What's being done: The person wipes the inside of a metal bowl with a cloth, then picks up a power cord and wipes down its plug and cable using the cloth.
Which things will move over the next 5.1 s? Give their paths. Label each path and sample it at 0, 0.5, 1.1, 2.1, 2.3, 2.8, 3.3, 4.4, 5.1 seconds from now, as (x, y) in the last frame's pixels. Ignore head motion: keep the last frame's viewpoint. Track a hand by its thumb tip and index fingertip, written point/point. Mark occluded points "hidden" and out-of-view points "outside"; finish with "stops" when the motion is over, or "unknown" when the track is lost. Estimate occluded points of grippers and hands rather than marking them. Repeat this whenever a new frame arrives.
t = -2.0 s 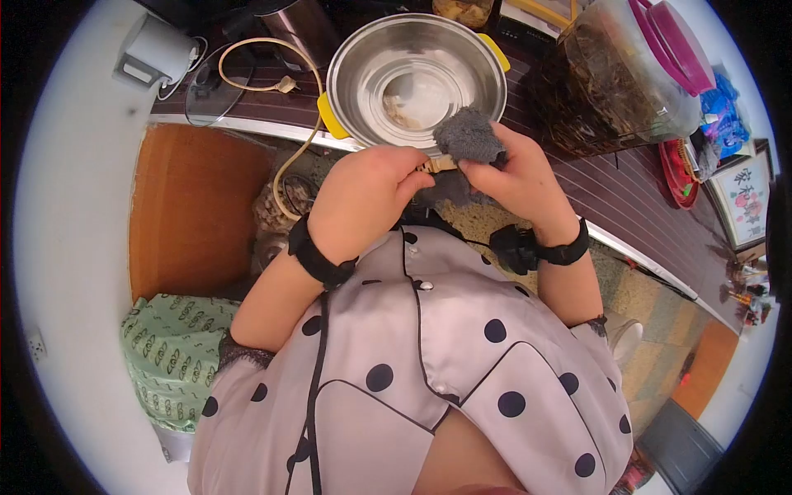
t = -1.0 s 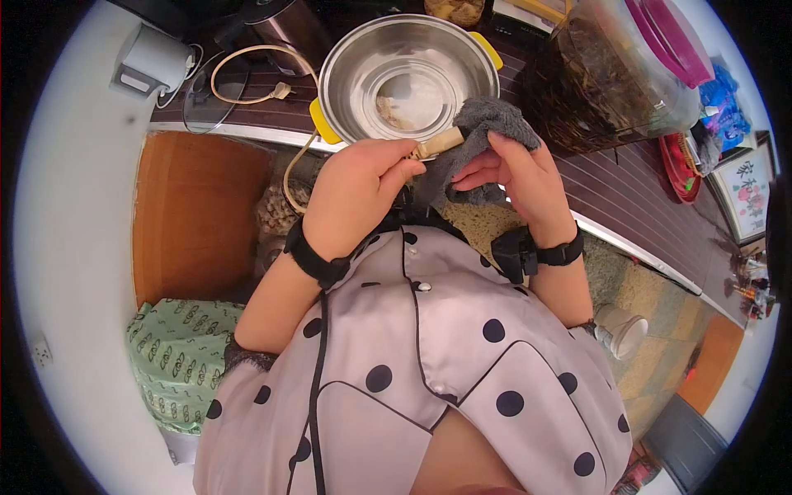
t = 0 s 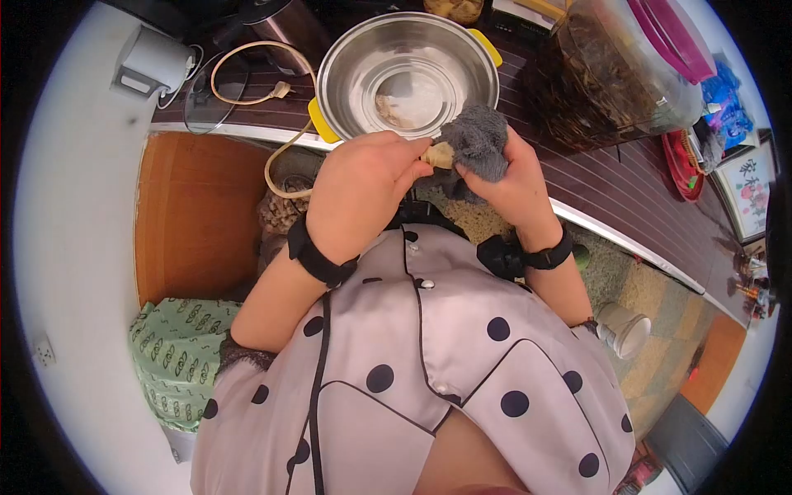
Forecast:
gray cleaning cloth: (478, 141) (466, 143) (453, 137) (449, 133) (449, 136) (475, 134) (496, 149) (443, 135) (457, 109)
beige power cord: (434, 155) (428, 155) (423, 161) (414, 165) (410, 169) (426, 146) (421, 151) (412, 157) (420, 156)
left hand: (425, 170)/(427, 141) (418, 168)/(422, 141) (413, 174)/(415, 152) (411, 179)/(398, 167) (413, 182)/(401, 168) (423, 169)/(417, 146) (416, 170)/(411, 142) (423, 172)/(420, 153) (428, 174)/(427, 143)
right hand: (457, 168)/(462, 125) (446, 163)/(447, 133) (431, 157)/(435, 132) (421, 151)/(438, 126) (417, 157)/(437, 126) (481, 120)/(472, 109) (478, 178)/(483, 132) (433, 165)/(439, 130) (433, 126)/(441, 111)

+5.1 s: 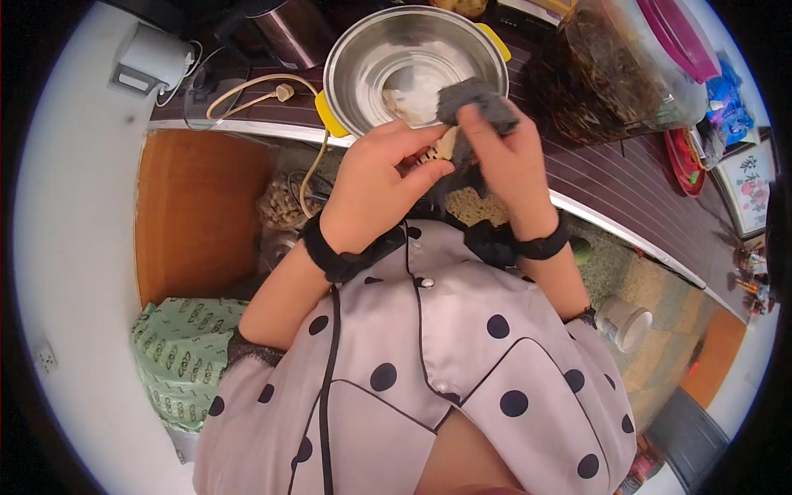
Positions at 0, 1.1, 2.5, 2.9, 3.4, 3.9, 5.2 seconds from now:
gray cleaning cloth: (473, 104) (517, 114) (271, 131) (231, 140) (239, 112) (232, 100) (219, 116)
beige power cord: (436, 151) (383, 102) (215, 117) (212, 136) (211, 128) (204, 114) (212, 140)
left hand: (444, 169)/(442, 137) (383, 127)/(378, 97) (205, 144)/(219, 104) (199, 166)/(209, 135) (195, 152)/(213, 122) (188, 135)/(199, 125) (202, 156)/(213, 145)
right hand: (449, 120)/(456, 106) (558, 99)/(532, 96) (248, 142)/(261, 117) (200, 163)/(218, 137) (211, 142)/(225, 116) (219, 132)/(231, 97) (222, 100)/(236, 94)

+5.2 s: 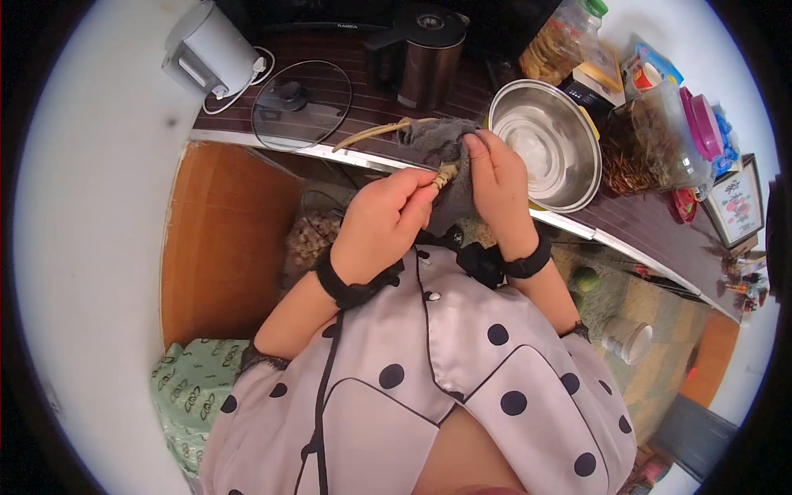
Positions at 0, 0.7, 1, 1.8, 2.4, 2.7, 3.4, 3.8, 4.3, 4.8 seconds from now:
gray cleaning cloth: (445, 151) (440, 164) (434, 156) (434, 157) (436, 178) (452, 178) (456, 169) (429, 182) (439, 153) (433, 147)
beige power cord: (443, 176) (428, 175) (428, 172) (425, 173) (422, 181) (427, 176) (377, 143) (408, 145) (416, 153) (415, 151)
left hand: (427, 191)/(436, 181) (418, 186)/(424, 178) (421, 188)/(421, 180) (412, 185)/(417, 175) (410, 193)/(414, 181) (407, 188)/(414, 174) (361, 152)/(375, 164) (389, 144)/(396, 187) (399, 145)/(386, 191) (390, 138)/(382, 185)
right hand: (469, 139)/(467, 135) (449, 181)/(445, 159) (445, 163)/(442, 149) (442, 175)/(443, 157) (442, 172)/(438, 162) (470, 142)/(452, 145) (496, 141)/(469, 138) (421, 155)/(414, 134) (428, 148)/(437, 126) (423, 160)/(413, 124)

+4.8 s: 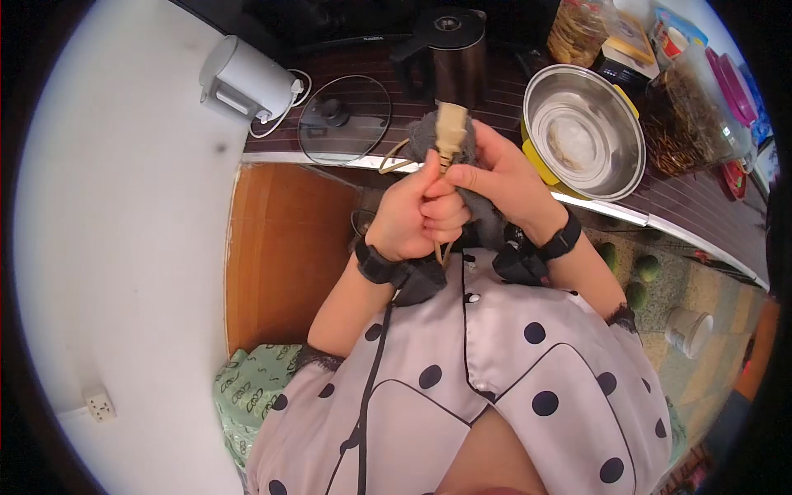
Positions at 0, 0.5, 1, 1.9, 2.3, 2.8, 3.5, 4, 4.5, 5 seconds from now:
gray cleaning cloth: (460, 151) (487, 155) (491, 173) (528, 183) (508, 170) (567, 174) (558, 162) (565, 144) (567, 143) (572, 144)
beige power cord: (445, 156) (471, 146) (460, 154) (485, 166) (466, 155) (441, 150) (522, 153) (570, 173) (567, 180) (560, 160)
left hand: (420, 146)/(418, 192) (468, 178)/(481, 189) (458, 184)/(467, 193) (490, 192)/(489, 194) (488, 205)/(467, 191) (485, 200)/(460, 184) (515, 182)/(527, 174) (567, 186)/(566, 192) (561, 185)/(556, 194) (549, 167)/(554, 190)
right hand: (451, 165)/(439, 131) (480, 129)/(476, 131) (522, 148)/(500, 137) (543, 159)/(531, 129) (518, 159)/(508, 133) (598, 157)/(575, 128) (566, 172)/(556, 150) (576, 145)/(566, 145) (568, 148)/(558, 144) (571, 151)/(558, 137)

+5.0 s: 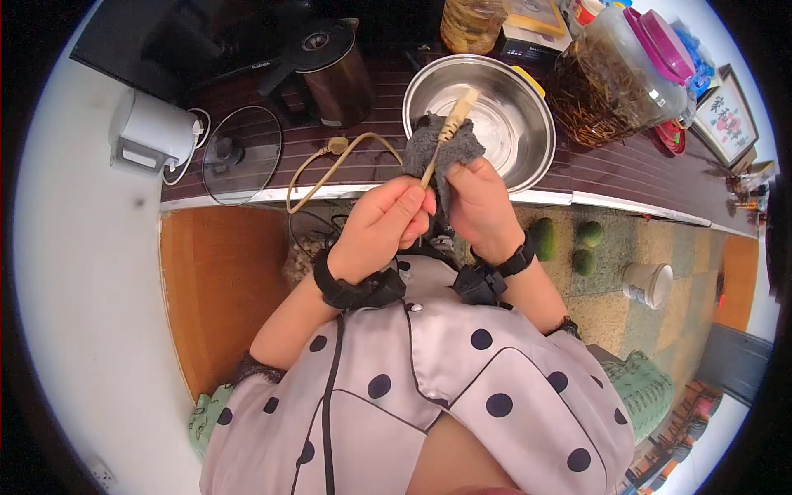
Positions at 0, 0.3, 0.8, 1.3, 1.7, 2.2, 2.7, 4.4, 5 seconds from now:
gray cleaning cloth: (443, 151) (434, 152) (429, 163) (451, 167) (428, 158) (426, 159) (454, 161) (438, 163) (430, 159)
beige power cord: (428, 173) (424, 197) (405, 185) (419, 182) (426, 201) (402, 189) (411, 198) stops
left hand: (414, 185)/(427, 207) (429, 204)/(431, 216) (404, 197)/(397, 194) (413, 204)/(411, 201) (429, 217)/(417, 217) (400, 201)/(391, 204) (403, 218)/(398, 210) (413, 210)/(396, 220) (419, 210)/(398, 218)
right hand: (443, 159)/(426, 146) (430, 162)/(415, 175) (419, 174)/(416, 169) (469, 142)/(443, 152) (432, 158)/(418, 176) (406, 185)/(396, 179) (500, 125)/(467, 121) (438, 186)/(421, 189) (431, 178)/(428, 173)

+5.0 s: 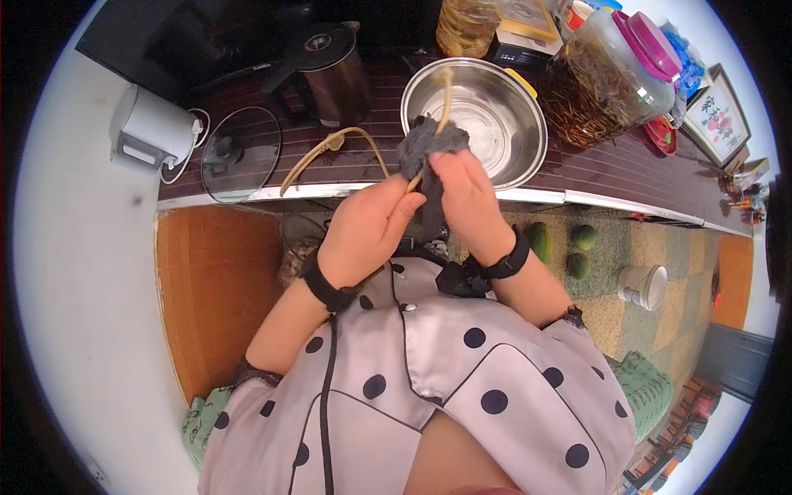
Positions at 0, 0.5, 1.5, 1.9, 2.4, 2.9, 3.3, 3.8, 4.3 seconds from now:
gray cleaning cloth: (428, 151) (424, 146) (432, 144) (445, 139) (462, 143) (449, 150) (449, 149) (446, 156) (444, 157)
beige power cord: (413, 183) (409, 179) (412, 177) (436, 187) (439, 205) (433, 186) (433, 187) (438, 190) (435, 196)
left hand: (419, 198)/(398, 208) (409, 195)/(402, 215) (409, 184)/(404, 210) (431, 205)/(414, 225) (425, 214)/(412, 223) (426, 200)/(422, 217) (433, 199)/(423, 198) (435, 203)/(423, 201) (437, 207)/(422, 209)
right hand: (430, 168)/(426, 164) (425, 160)/(424, 160) (415, 181)/(413, 174) (475, 116)/(463, 111) (502, 110)/(476, 105) (467, 145)/(450, 140) (443, 171)/(446, 165) (448, 188)/(443, 175) (441, 196)/(441, 185)

